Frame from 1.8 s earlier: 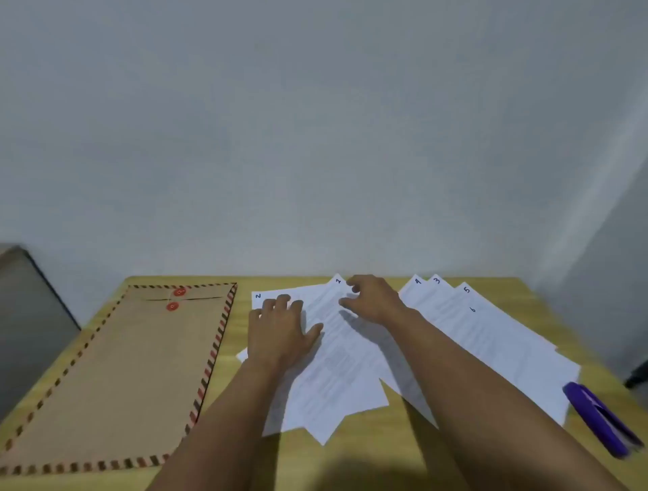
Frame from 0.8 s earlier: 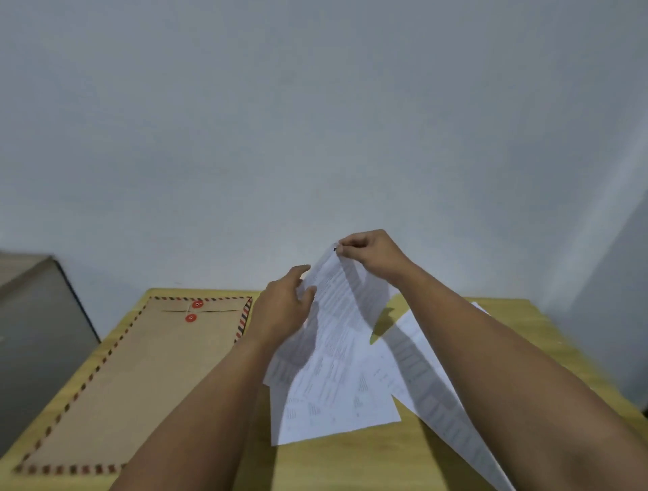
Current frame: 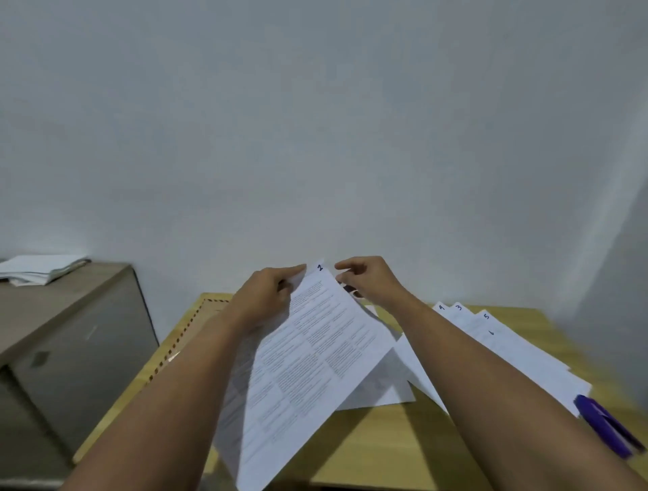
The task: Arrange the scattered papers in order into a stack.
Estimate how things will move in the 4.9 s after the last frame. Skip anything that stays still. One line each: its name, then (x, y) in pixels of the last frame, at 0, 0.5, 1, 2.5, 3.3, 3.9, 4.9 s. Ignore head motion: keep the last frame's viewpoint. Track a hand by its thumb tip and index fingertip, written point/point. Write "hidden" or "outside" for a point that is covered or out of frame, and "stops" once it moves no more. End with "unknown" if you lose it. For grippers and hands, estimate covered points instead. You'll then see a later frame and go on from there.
printed sheet numbered 1: (289, 364) (275, 379) (273, 376) (381, 363) (368, 383) (372, 377) (376, 363)
printed sheet numbered 3: (462, 316) (462, 316) (462, 316) (462, 316) (462, 316) (462, 316) (477, 372)
left hand: (284, 283)/(304, 264) (266, 324)/(280, 310) (266, 323)/(283, 309) (352, 274)/(370, 248) (354, 306)/(372, 292) (365, 330)/(370, 333) (367, 321)/(382, 302)
right hand: (342, 280)/(338, 271) (325, 325)/(320, 299) (324, 320)/(332, 310) (421, 264)/(409, 259) (410, 313)/(403, 298) (461, 313)/(452, 305) (460, 282)/(462, 292)

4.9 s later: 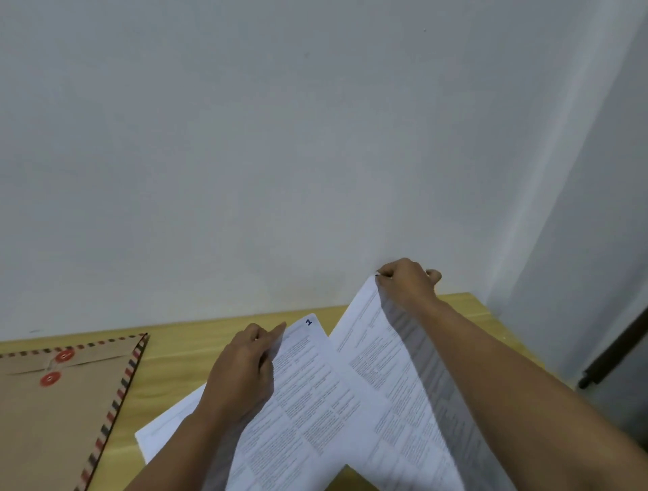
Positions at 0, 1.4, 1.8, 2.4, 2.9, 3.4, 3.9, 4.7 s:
printed sheet numbered 1: (275, 425) (224, 487) outside outside (239, 487) (247, 452) (259, 437) (253, 448)
printed sheet numbered 3: (415, 395) (329, 306) hidden hidden hidden hidden hidden hidden
printed sheet numbered 4: (352, 343) (352, 343) (352, 343) (352, 343) (352, 343) (352, 343) (400, 405) (375, 382)
left hand: (263, 356)/(285, 322) (191, 338)/(230, 297) (210, 339)/(222, 281) (212, 341)/(223, 296) (218, 339)/(239, 294) (240, 361)/(251, 365) (264, 362)/(273, 342) (254, 363)/(268, 342)
right hand: (388, 275)/(391, 289) (290, 264)/(272, 272) (290, 278)/(272, 285) (296, 333)/(296, 279) (317, 323)/(305, 288) (340, 352)/(338, 326) (352, 336)/(366, 307) (351, 267)/(346, 268)

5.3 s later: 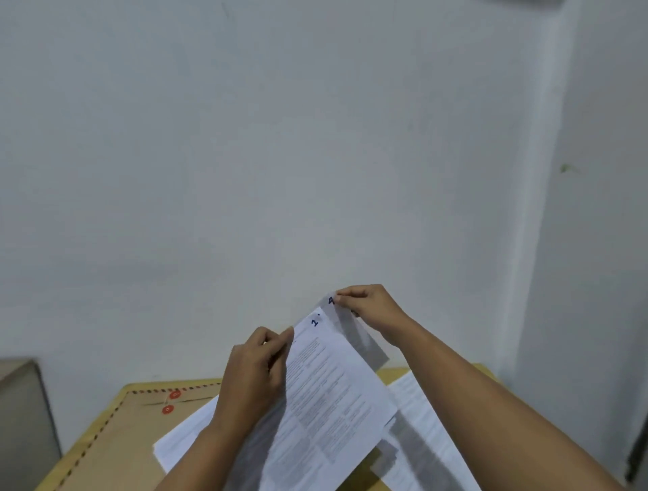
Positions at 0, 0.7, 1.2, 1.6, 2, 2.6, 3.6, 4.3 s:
printed sheet numbered 1: (292, 415) (306, 432) (312, 461) (316, 469) (316, 454) (316, 457) (309, 400) (316, 436)
printed sheet numbered 5: (420, 435) (420, 435) (420, 435) (420, 435) (433, 443) (429, 436) (374, 343) hidden
left hand: (286, 345)/(296, 331) (295, 336)/(304, 320) (306, 391)/(318, 359) (314, 410)/(324, 387) (311, 412)/(322, 387) (310, 410)/(324, 384) (284, 340)/(296, 300) (303, 369)/(310, 331)
right hand: (339, 301)/(334, 301) (333, 323)/(332, 308) (349, 385)/(343, 362) (414, 394)/(415, 379) (414, 385)/(426, 368) (418, 352)/(418, 358) (346, 297)/(337, 298) (359, 362)/(350, 349)

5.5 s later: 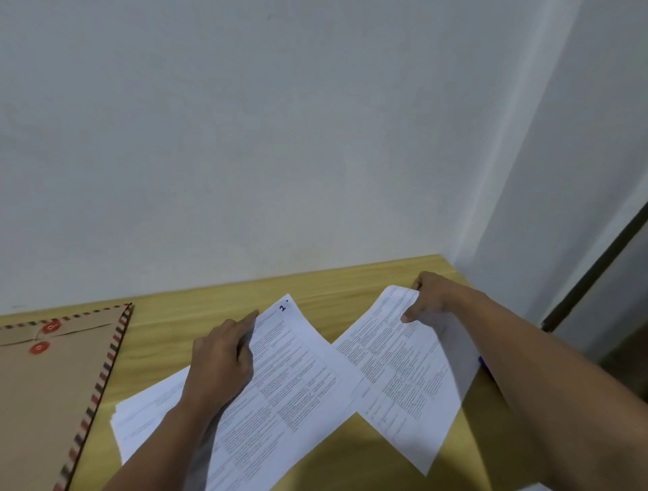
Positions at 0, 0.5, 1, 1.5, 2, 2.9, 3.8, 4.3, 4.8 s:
printed sheet numbered 1: (253, 400) (229, 405) (194, 409) (173, 430) (213, 402) (266, 332) (304, 324) (287, 360) (290, 356)
printed sheet numbered 6: (405, 370) (372, 354) (304, 422) hidden hidden hidden hidden hidden hidden
left hand: (238, 349)/(257, 314) (207, 347)/(234, 306) (164, 297)/(184, 246) (139, 280)/(167, 220) (174, 282)/(182, 211) (158, 298)/(191, 285) (226, 326)/(247, 321) (204, 335)/(236, 317) (204, 320)/(232, 305)
right hand: (405, 324)/(416, 300) (380, 276)/(375, 272) (306, 230)/(299, 234) (263, 230)/(242, 238) (290, 241)/(264, 222) (338, 329)/(328, 320) (353, 330)/(333, 329) (344, 340)/(325, 338) (351, 332)/(325, 335)

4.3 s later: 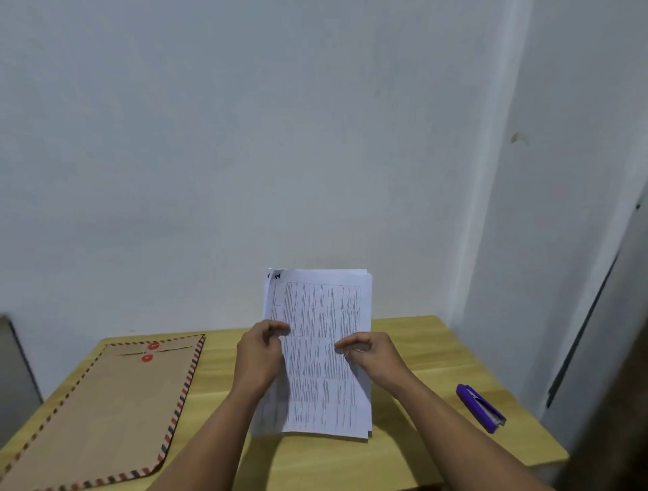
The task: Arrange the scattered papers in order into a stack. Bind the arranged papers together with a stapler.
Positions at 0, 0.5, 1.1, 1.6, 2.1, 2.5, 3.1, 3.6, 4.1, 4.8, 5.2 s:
printed sheet numbered 1: (316, 352) (318, 347) (325, 350) (306, 363) (317, 415) (313, 414) stops
purple stapler: (481, 408) (481, 408) (481, 408) (481, 408) (481, 408) (481, 408) (473, 409) (387, 359) (379, 369) (375, 365) (369, 362)
left hand: (269, 338)/(288, 329) (272, 327)/(288, 319) (272, 329)/(288, 315) (283, 316)/(287, 323) (304, 374)/(310, 376) (319, 378)/(322, 370) (332, 386)/(322, 373) (331, 385)/(322, 372) (331, 384)/(323, 369) (330, 384)/(325, 364) (331, 385)/(327, 364)
right hand: (350, 353)/(338, 348) (355, 348)/(338, 343) (361, 338)/(352, 332) (376, 329)/(370, 325) (366, 370)/(360, 364) (361, 366)/(357, 366) (453, 411)/(458, 400) (392, 364)/(400, 360) (373, 381)/(379, 374) (362, 382)/(363, 368) (358, 376)/(358, 366)

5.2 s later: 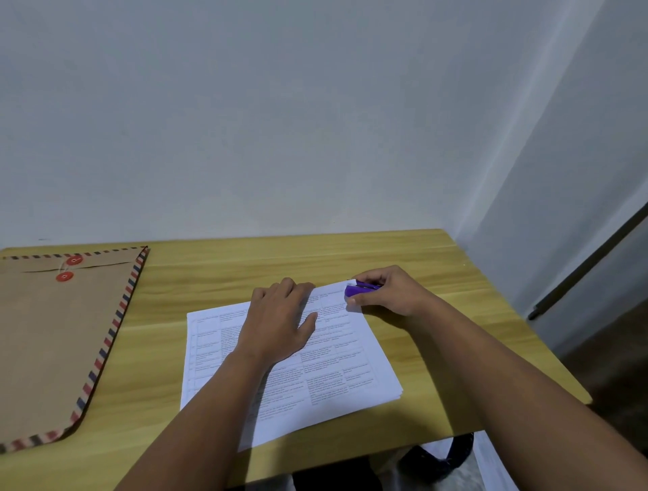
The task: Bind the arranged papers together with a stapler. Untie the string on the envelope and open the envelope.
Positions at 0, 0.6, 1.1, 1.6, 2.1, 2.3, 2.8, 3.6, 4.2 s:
purple stapler: (364, 291) (367, 294) (367, 295) (361, 298) (400, 293) (438, 304) (466, 313) hidden hidden
brown string-tie envelope with striped border: (49, 336) (49, 336) (49, 336) (49, 336) (49, 336) (49, 336) (49, 336) (35, 337) (77, 397)
left hand: (313, 315)/(309, 290) (313, 315)/(310, 287) (313, 316)/(310, 288) (314, 318)/(311, 292) (314, 317)/(310, 297) (343, 316)/(336, 302) (233, 302)/(235, 284) (31, 295)/(22, 276) (74, 357)/(59, 328)
right hand: (348, 306)/(349, 293) (354, 309)/(356, 295) (351, 310)/(355, 298) (351, 311)/(363, 303) (379, 307)/(390, 293) (417, 305)/(432, 289) (362, 310)/(372, 293) (66, 301)/(108, 265) (110, 356)/(145, 312)

